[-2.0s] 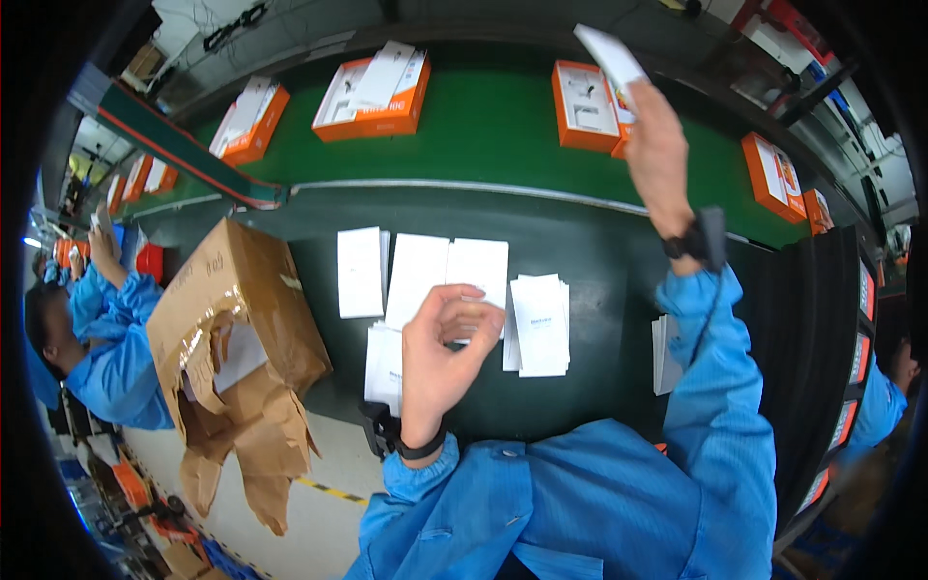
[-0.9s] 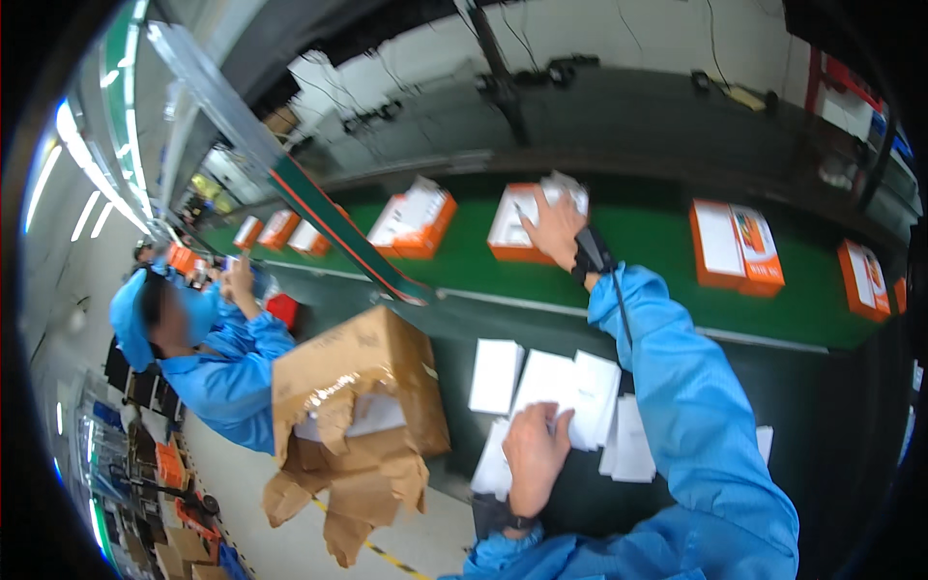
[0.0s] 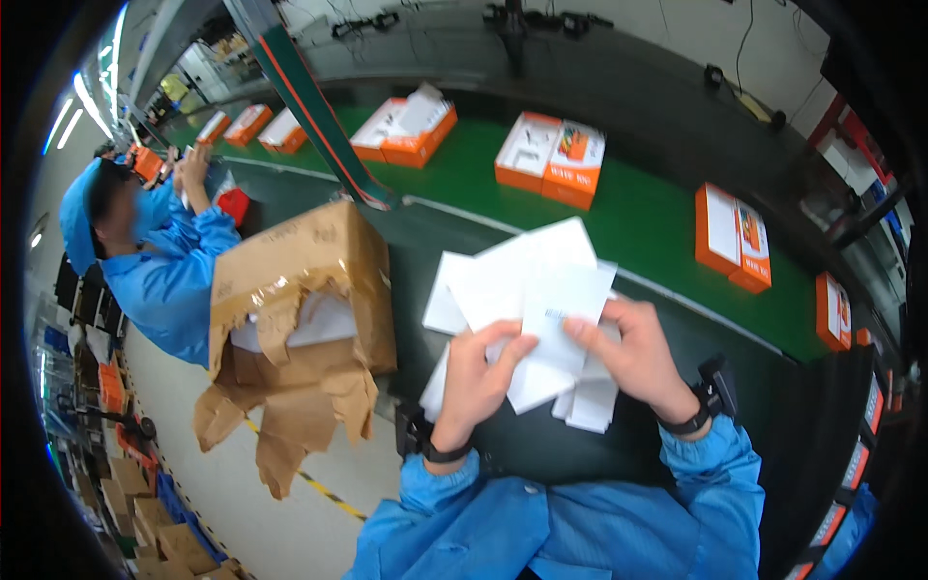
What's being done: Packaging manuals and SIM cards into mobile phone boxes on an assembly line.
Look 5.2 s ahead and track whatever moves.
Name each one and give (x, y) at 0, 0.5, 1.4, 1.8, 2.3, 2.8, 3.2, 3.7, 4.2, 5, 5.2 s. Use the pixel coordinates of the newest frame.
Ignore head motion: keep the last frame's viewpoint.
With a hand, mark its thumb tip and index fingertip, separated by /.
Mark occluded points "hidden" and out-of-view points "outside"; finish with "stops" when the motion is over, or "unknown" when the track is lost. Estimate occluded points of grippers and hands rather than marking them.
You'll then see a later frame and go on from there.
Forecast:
white cardboard document sleeve: (519, 283) (552, 333) (609, 347) (600, 337) (594, 316) (580, 335) (570, 337) (571, 334) (550, 345) (552, 345) (698, 276)
white Blackview manual booklet: (563, 319) (589, 354) (599, 344) (578, 353) (574, 337) (569, 335) hidden hidden hidden hidden hidden
left hand: (532, 341)/(526, 335) (541, 352)/(506, 309) (535, 371)/(541, 305) (516, 370)/(525, 304) (495, 345)/(509, 293) (562, 327)/(521, 284) (579, 347)/(530, 286) (559, 343)/(522, 285) (539, 356)/(523, 322) (536, 367)/(526, 342) (540, 373)/(535, 351)
right hand: (568, 329)/(565, 306) (600, 355)/(584, 349) (609, 342)/(626, 332) (586, 368)/(610, 351) (604, 379)/(617, 360) (569, 396)/(609, 321) (555, 420)/(604, 324) (592, 362)/(587, 317) (542, 380)/(564, 328) (567, 393)/(576, 363) (723, 276)/(729, 264)

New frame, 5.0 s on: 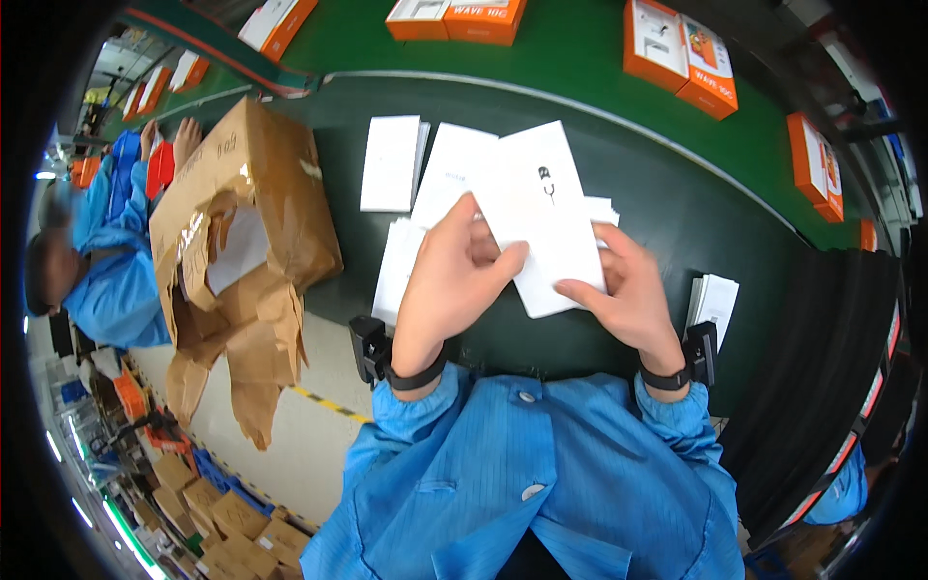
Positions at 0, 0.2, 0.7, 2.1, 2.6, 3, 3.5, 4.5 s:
white cardboard document sleeve: (539, 215) (719, 133) (674, 59) hidden hidden hidden (815, 161) (815, 161)
white cardboard document sleeve: outside outside outside outside outside (485, 6) (542, 150) (580, 165)
white Blackview manual booklet: hidden (515, 189) (515, 189) (515, 189) (515, 189) (528, 188) (473, 133) (642, 178)
left hand: (522, 245)/(504, 212) (529, 252)/(518, 223) (507, 264)/(494, 242) (528, 214)/(494, 197) (516, 194)/(494, 198) (521, 206)/(495, 202) (454, 193)/(476, 168) (513, 261)/(495, 178)
right hand: (568, 275)/(575, 233) (757, 132)/(761, 118) (680, 75)/(667, 56) (609, 1)/outside (672, 25)/outside (668, 45)/(636, 7) (576, 232)/(594, 167) (661, 210)/(648, 190)

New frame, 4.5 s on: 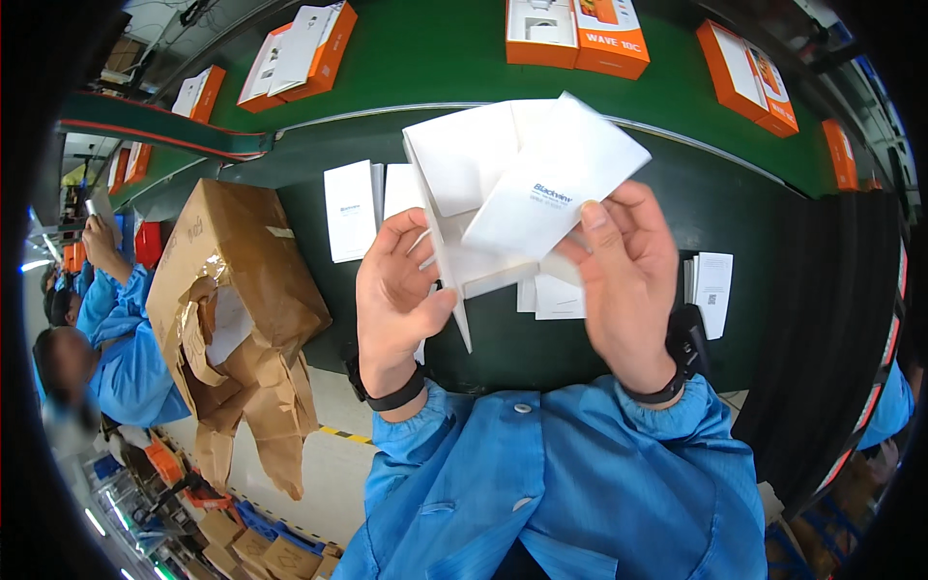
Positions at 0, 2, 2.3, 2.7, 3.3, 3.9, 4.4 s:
white cardboard document sleeve: (486, 188) (509, 212) (754, 7) (694, 23) (735, 63) stops
white cardboard document sleeve: (300, 46) (300, 46) (300, 46) (300, 46) outside (289, 234) (320, 223)
white Blackview manual booklet: hidden hidden (498, 216) (498, 215) (457, 206) (421, 167) (496, 209)
left hand: (455, 294)/(430, 209) (492, 240)/(469, 209) (487, 246)/(462, 228) (511, 255)/(465, 223) (429, 240)/(428, 246) (398, 222)/(420, 204) (432, 236)/(396, 198)
right hand: (601, 208)/(583, 188) (571, 256)/(577, 215) (722, 67)/(715, 39) (658, 62)/(650, 47) (431, 11)/outside (485, 203)/(462, 177) (525, 234)/(510, 221)

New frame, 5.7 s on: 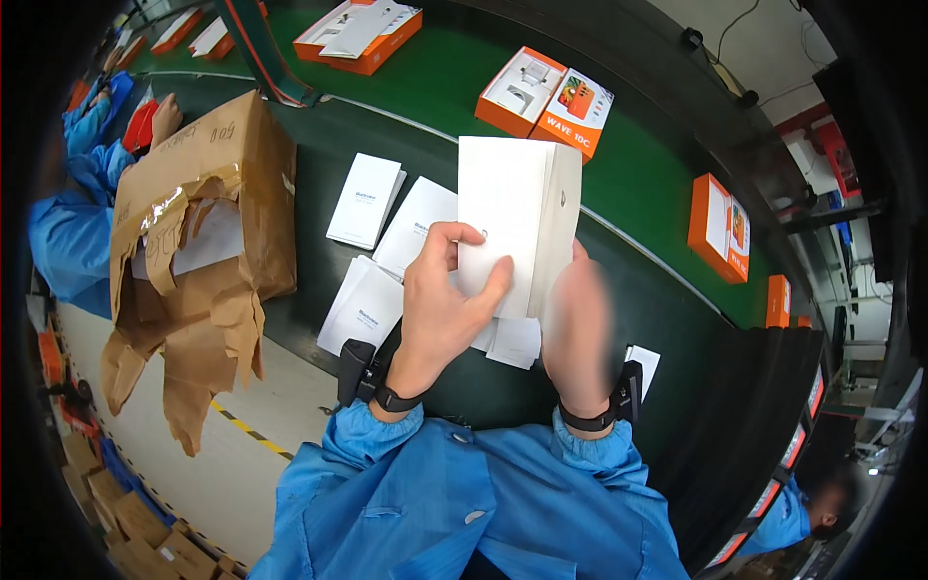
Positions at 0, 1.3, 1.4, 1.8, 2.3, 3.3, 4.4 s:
white cardboard document sleeve: (515, 225) (597, 78) (566, 93) (568, 97) (578, 107) (731, 224) (731, 224)
white cardboard document sleeve: (362, 29) (362, 29) (362, 29) (362, 29) (362, 29) (476, 45) (349, 161)
white Blackview manual booklet: (420, 228) (420, 228) (420, 228) (420, 228) (420, 228) (423, 227) (419, 248)
left hand: (500, 265)/(470, 232) (485, 293)/(475, 281) (486, 298)/(478, 286) (476, 303)/(470, 292) (471, 297)/(465, 288) (484, 276)/(459, 243) (384, 204)/(347, 182)
right hand: (545, 280)/(550, 223) (623, 137)/(620, 116) (587, 126)/(586, 114) (565, 122)/(577, 120) (580, 140)/(604, 134) (537, 76)/(528, 67) (449, 210)/(424, 218)

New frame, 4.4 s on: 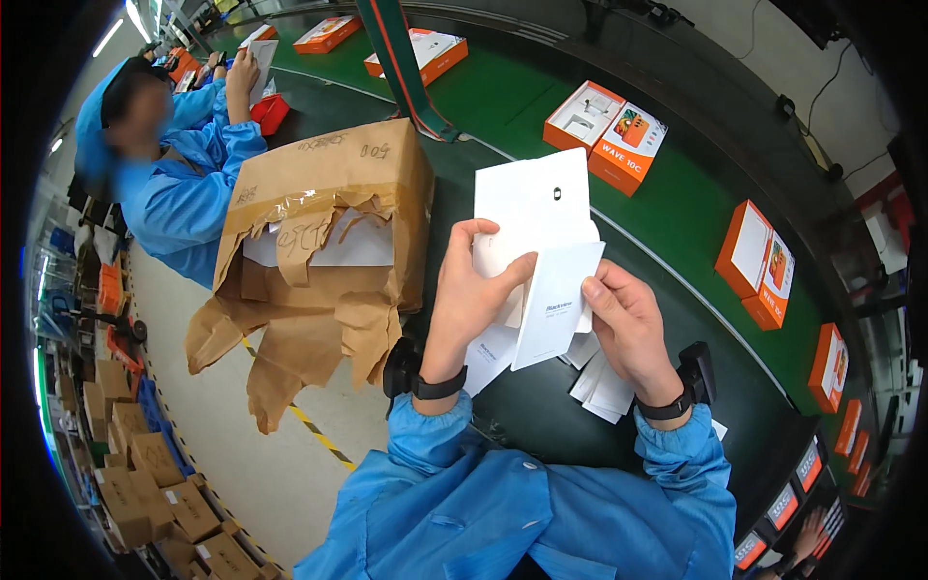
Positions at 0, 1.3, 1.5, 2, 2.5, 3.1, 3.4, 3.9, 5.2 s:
white cardboard document sleeve: (531, 225) (585, 276) (590, 267) (512, 396) (535, 334) (589, 287) (582, 257) (755, 164) (804, 239)
white cardboard document sleeve: (425, 49) (425, 49) (425, 49) (425, 49) (425, 49) (425, 49) (425, 49) (425, 49) (535, 109)
white Blackview manual booklet: (557, 304) (549, 272) (551, 275) hidden hidden hidden hidden hidden hidden
left hand: (525, 257)/(491, 229) (476, 282)/(480, 209) (478, 281)/(475, 199) (590, 273)/(539, 222) (568, 284)/(538, 266) (588, 293)/(558, 272) (597, 277)/(575, 231) (597, 380)/(601, 345) (565, 329)/(535, 285)
right hand: (590, 277)/(566, 280) (581, 267)/(593, 251) (591, 282)/(599, 263) (622, 297)/(616, 229) (591, 323)/(621, 244) (608, 311)/(612, 281) (671, 347)/(682, 322) (749, 234)/(747, 210) (535, 110)/(559, 79)

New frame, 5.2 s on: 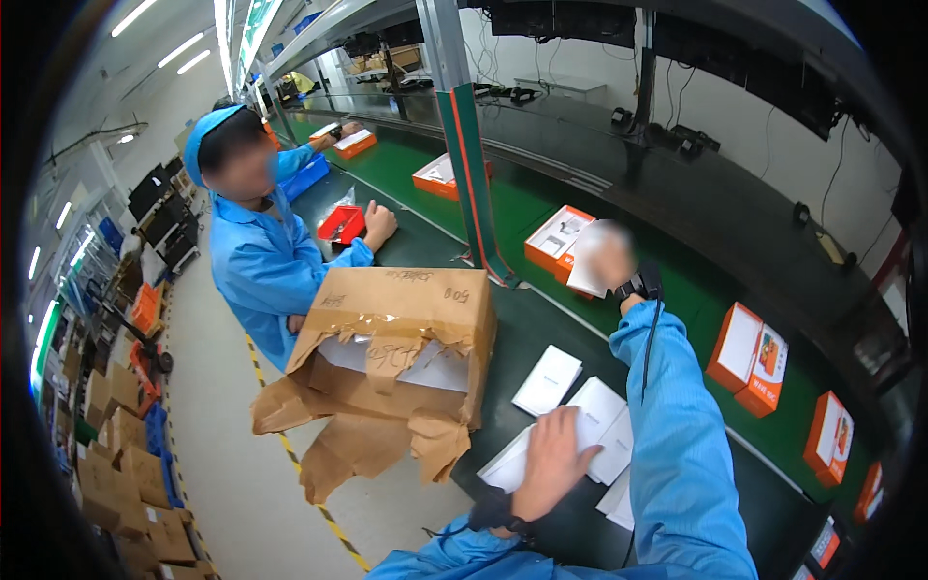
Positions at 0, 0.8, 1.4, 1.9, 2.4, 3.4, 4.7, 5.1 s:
white cardboard document sleeve: (590, 261) (623, 306) (635, 345) (646, 355) (664, 377) (651, 387) (680, 290) (684, 296)
white Blackview manual booklet: (592, 413) (576, 349) (590, 374) (640, 400) (666, 350) hidden hidden hidden
left hand: (598, 446)/(577, 409) (551, 357)/(565, 340) (572, 366)/(582, 361) (601, 386)/(582, 332) (598, 394)/(586, 352) (618, 394)/(596, 363) (587, 449)/(588, 426) (589, 439)/(579, 405)
right hand: (587, 255)/(609, 225) (618, 375)/(612, 326) (620, 394)/(623, 356) (663, 380)/(635, 363) (687, 361)/(687, 343) (633, 422)/(656, 374) (661, 311)/(657, 295) (654, 316)/(661, 314)

